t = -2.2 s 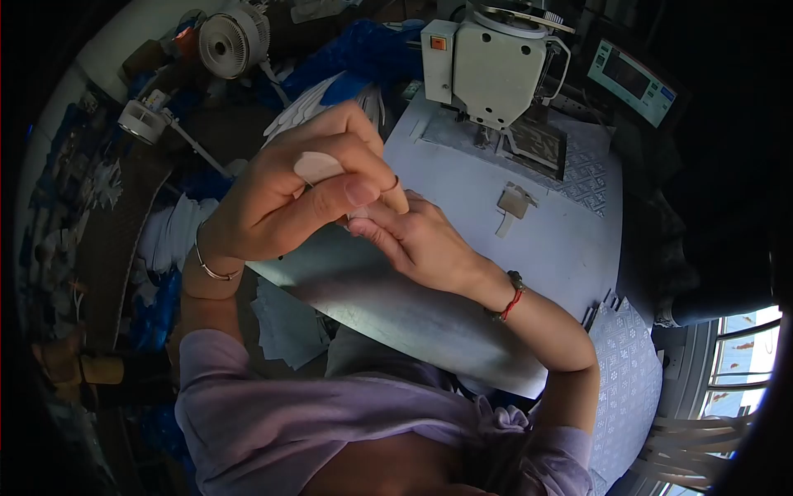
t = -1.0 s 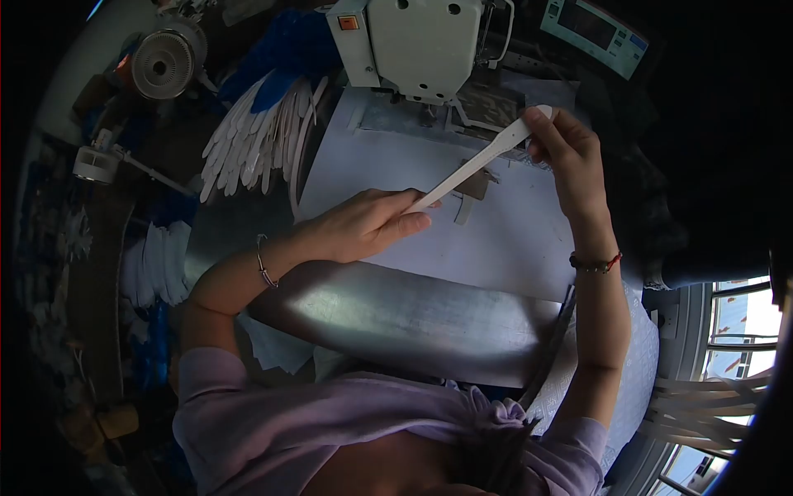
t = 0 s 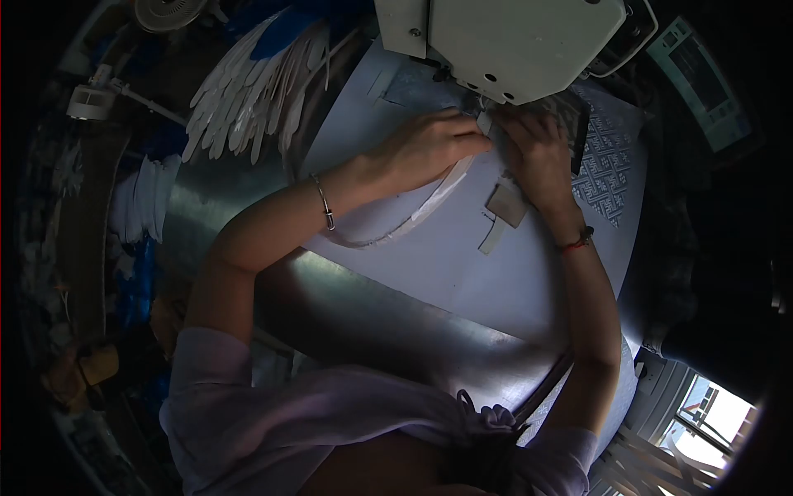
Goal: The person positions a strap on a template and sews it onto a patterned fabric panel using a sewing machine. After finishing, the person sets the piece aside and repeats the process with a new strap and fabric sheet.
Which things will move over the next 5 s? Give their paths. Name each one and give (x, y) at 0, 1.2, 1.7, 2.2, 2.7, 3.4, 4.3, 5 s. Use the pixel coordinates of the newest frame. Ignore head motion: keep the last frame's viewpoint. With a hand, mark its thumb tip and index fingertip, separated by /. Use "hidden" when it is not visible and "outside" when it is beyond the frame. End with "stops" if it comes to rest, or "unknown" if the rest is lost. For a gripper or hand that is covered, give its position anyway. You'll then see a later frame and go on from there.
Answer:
white strap: (372, 242) (369, 235) (374, 236) (368, 240) (368, 242) (355, 260) (365, 264) (361, 267)
patterned fabric panel: (508, 124) (508, 124) (508, 124) (508, 124) (508, 124) (508, 124) (500, 127) (477, 113)
left hand: (462, 151)/(486, 145) (469, 143)/(488, 138) (463, 154)/(482, 144) (453, 160)/(476, 148) (457, 156)/(477, 147) (450, 180)/(466, 169) (425, 193)/(444, 184) (418, 31)/(424, 30)
right hand: (510, 138)/(497, 113) (511, 124)/(502, 102) (513, 158)/(494, 130) (516, 167)/(493, 133) (520, 167)/(494, 134) (511, 186)/(488, 158) (611, 121)/(624, 120) (637, 116)/(649, 118)

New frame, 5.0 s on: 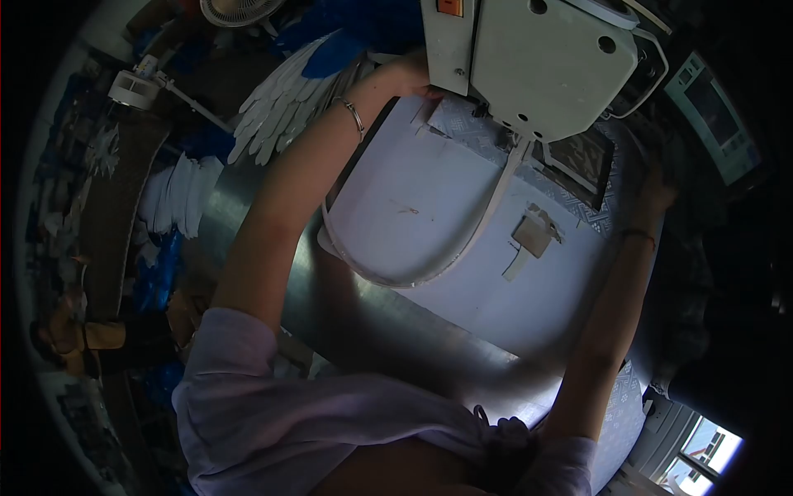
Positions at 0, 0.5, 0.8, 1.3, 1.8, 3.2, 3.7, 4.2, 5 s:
white strap: (393, 284) (360, 276) (337, 273) (350, 273) (322, 270) (315, 259) (315, 259) (315, 259) (322, 270)
patterned fabric panel: (511, 149) (508, 158) (484, 146) (499, 152) (475, 140) (481, 142) (478, 135) (478, 135) hidden
left hand: (462, 68)/(466, 67) (446, 79)/(451, 65) (413, 73)/(412, 67) (433, 74)/(432, 66) (397, 62)/(392, 46) (396, 60)/(392, 45) (408, 67)/(402, 43) (408, 69)/(404, 47) (353, 237)/(377, 210)
right hand: (659, 154)/(669, 156) (637, 144)/(642, 150) (619, 126)/(622, 118) (635, 128)/(634, 134) (601, 104)/(602, 102) (559, 237)/(574, 215) (559, 237)/(569, 214) (559, 235)/(570, 214) (510, 418)/(520, 389)

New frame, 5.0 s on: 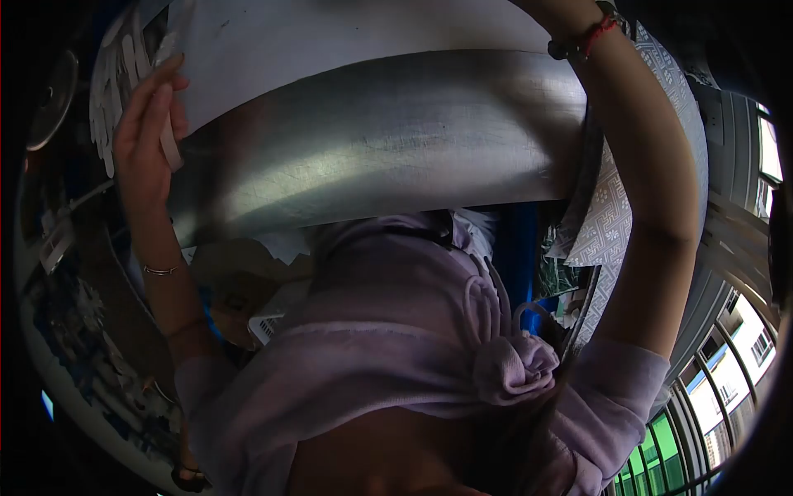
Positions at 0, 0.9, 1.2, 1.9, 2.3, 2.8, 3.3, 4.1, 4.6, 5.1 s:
white strap: (174, 155) (225, 171) (206, 183) (209, 175) (237, 173) (199, 196) (175, 226) (187, 218) (222, 174) (274, 170)
left hand: (180, 101)/(182, 60) (90, 71)/(118, 21) outside outside outside outside (178, 55)/(229, 29) (249, 44)/(334, 30) (249, 50)/(308, 46) (270, 32)/(322, 34)
right hand: (521, 125)/(494, 67) (344, 174)/(280, 117) (235, 99)/(185, 64) (278, 73)/(289, 89) outside (476, 21)/outside (398, 422)/(358, 388) outside (310, 42)/(280, 49) outside/(377, 2)

